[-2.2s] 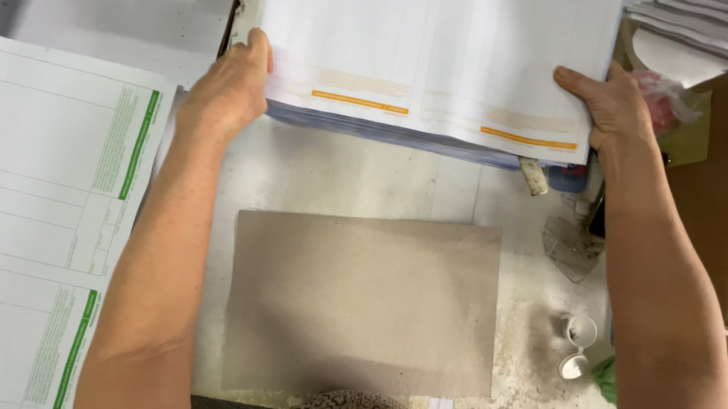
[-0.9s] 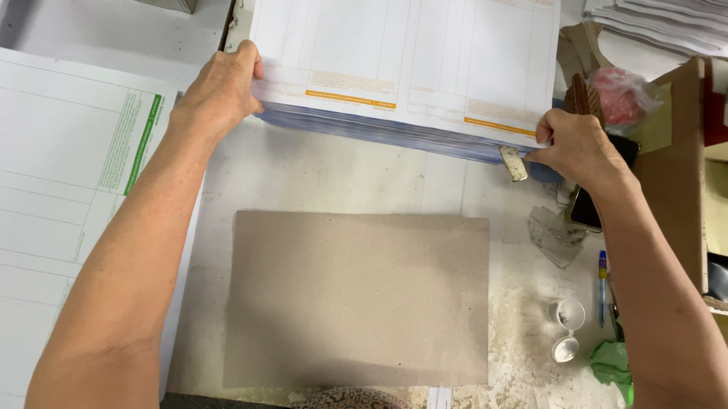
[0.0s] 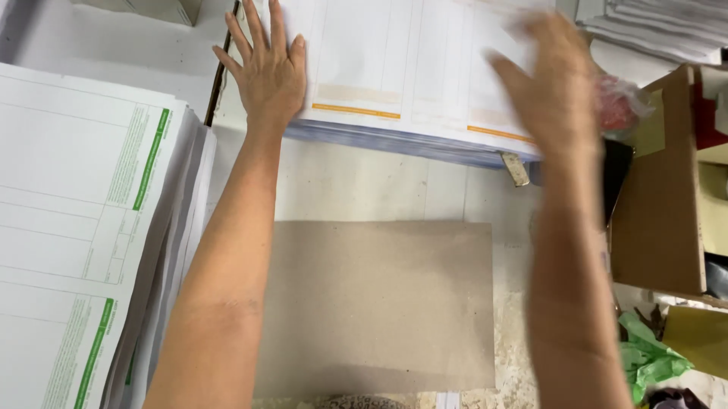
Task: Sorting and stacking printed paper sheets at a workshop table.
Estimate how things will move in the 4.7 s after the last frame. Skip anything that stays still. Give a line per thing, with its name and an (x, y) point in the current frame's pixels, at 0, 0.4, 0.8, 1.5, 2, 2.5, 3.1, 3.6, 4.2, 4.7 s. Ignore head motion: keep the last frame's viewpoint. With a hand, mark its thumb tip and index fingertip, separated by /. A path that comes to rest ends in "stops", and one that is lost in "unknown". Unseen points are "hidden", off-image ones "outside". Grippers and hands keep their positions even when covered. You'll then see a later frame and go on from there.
flat worn wooden stick: (515, 168) (515, 168) (515, 168) (588, 195) (520, 131) (543, 133) stops
brown cardboard sheet: (366, 309) (366, 309) (366, 309) (366, 309) (366, 309) (366, 309) (366, 309) (377, 301) (340, 325) (340, 325)
left hand: (299, 44)/(272, 1) (304, 49)/(276, 10) (304, 42)/(271, 3) (293, 46)/(260, 7) (277, 51)/(245, 4) (261, 1)/(255, 26) (324, 228)/(316, 196) (371, 333)/(368, 289) (348, 382)/(372, 373) outside
right hand: (483, 76)/(513, 44) (420, 65)/(438, 24) (572, 154)/(537, 179) (604, 259)/(571, 265) (564, 182)/(526, 197) (549, 84)/(535, 102) (432, 285)/(427, 244) (418, 345)/(440, 312) (608, 320)/(615, 311) (552, 322)/(553, 311)

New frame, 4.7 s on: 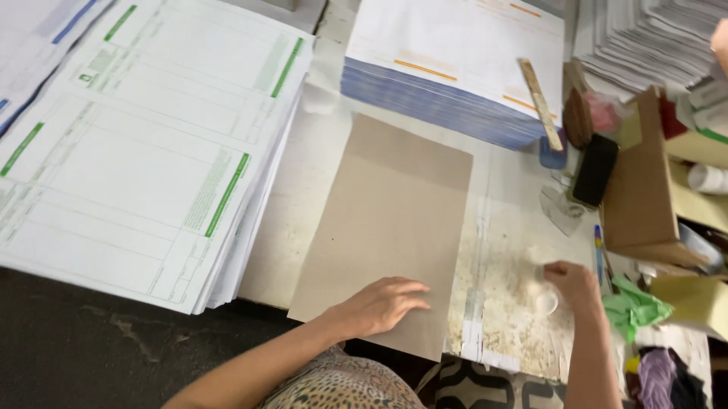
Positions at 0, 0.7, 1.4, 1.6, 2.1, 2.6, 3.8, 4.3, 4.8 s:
left hand: (407, 303)/(424, 307) (474, 283)/(484, 274) (210, 341)/(209, 342) (1, 370)/(10, 350) outside outside outside outside outside
right hand: (546, 273)/(546, 266) (550, 292)/(554, 284) (248, 318)/(254, 320) (59, 348)/(50, 348) outside outside outside outside outside

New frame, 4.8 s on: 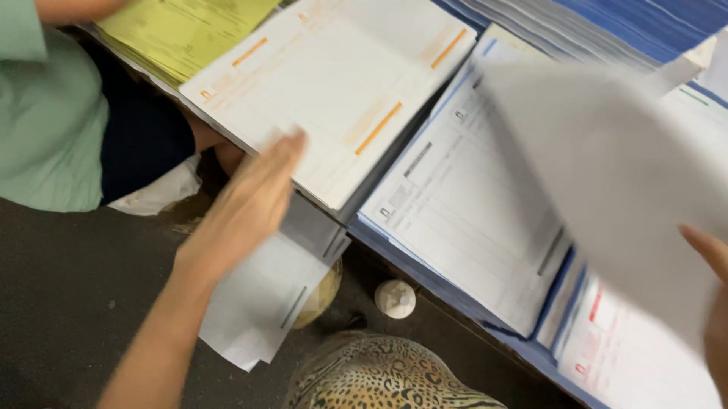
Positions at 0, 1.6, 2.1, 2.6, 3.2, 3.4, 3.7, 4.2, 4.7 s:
collated bundle of orange-topped forms: (614, 182) outside outside outside outside outside outside outside outside
set of orange-topped printed forms: (330, 91) (421, 173) (497, 185) (614, 263) (714, 292) outside outside outside outside
left hand: (273, 221)/(287, 196) (452, 286)/(440, 281) (571, 302)/(613, 294) (597, 397)/(592, 387) outside outside outside outside outside
right hand: (654, 282)/(673, 231) outside outside outside outside outside outside outside outside

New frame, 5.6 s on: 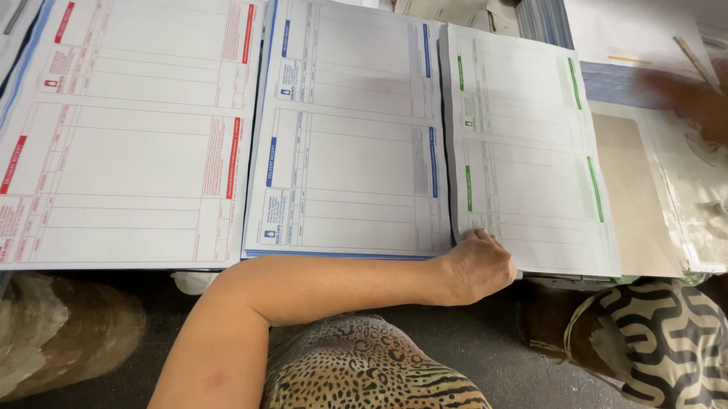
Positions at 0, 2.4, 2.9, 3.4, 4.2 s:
set of orange-topped printed forms: hidden outside outside outside (122, 140)
left hand: (482, 262)/(488, 252) outside outside (3, 235)/(10, 218) (167, 251)/(144, 253)

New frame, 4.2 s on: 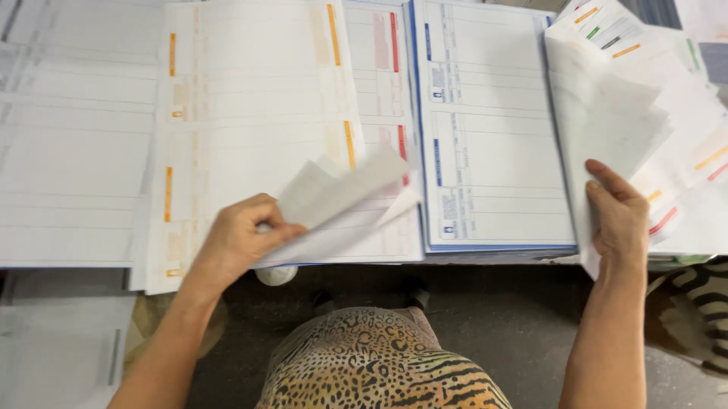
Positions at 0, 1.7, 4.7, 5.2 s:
collated bundle of orange-topped forms: (631, 131) outside hidden hidden
set of orange-topped printed forms: (262, 131) (505, 132) hidden hidden
left hand: (301, 236)/(278, 238) (559, 243)/(575, 226) outside/(31, 232) (20, 270)/(24, 262)
right hand: (588, 188)/(591, 170) outside unknown

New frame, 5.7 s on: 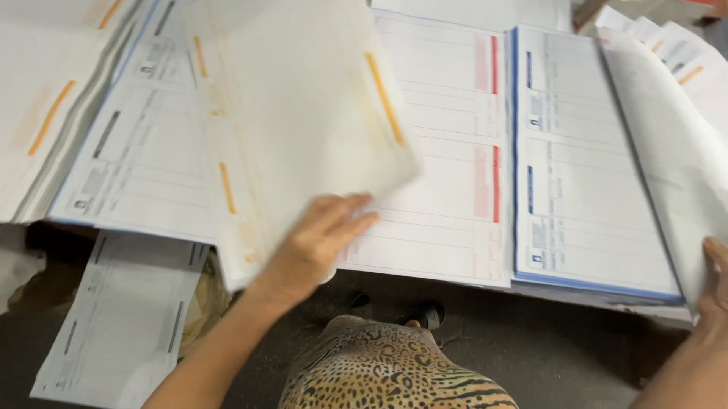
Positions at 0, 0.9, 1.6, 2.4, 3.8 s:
collated bundle of orange-topped forms: (677, 148) outside outside outside outside
set of orange-topped printed forms: (296, 125) (449, 124) (543, 137) (647, 176) hidden
left hand: (356, 229)/(373, 213) (465, 214)/(497, 193) (568, 290)/(572, 261) (701, 281)/outside outside
right hand: (704, 246)/(713, 244) outside outside outside outside

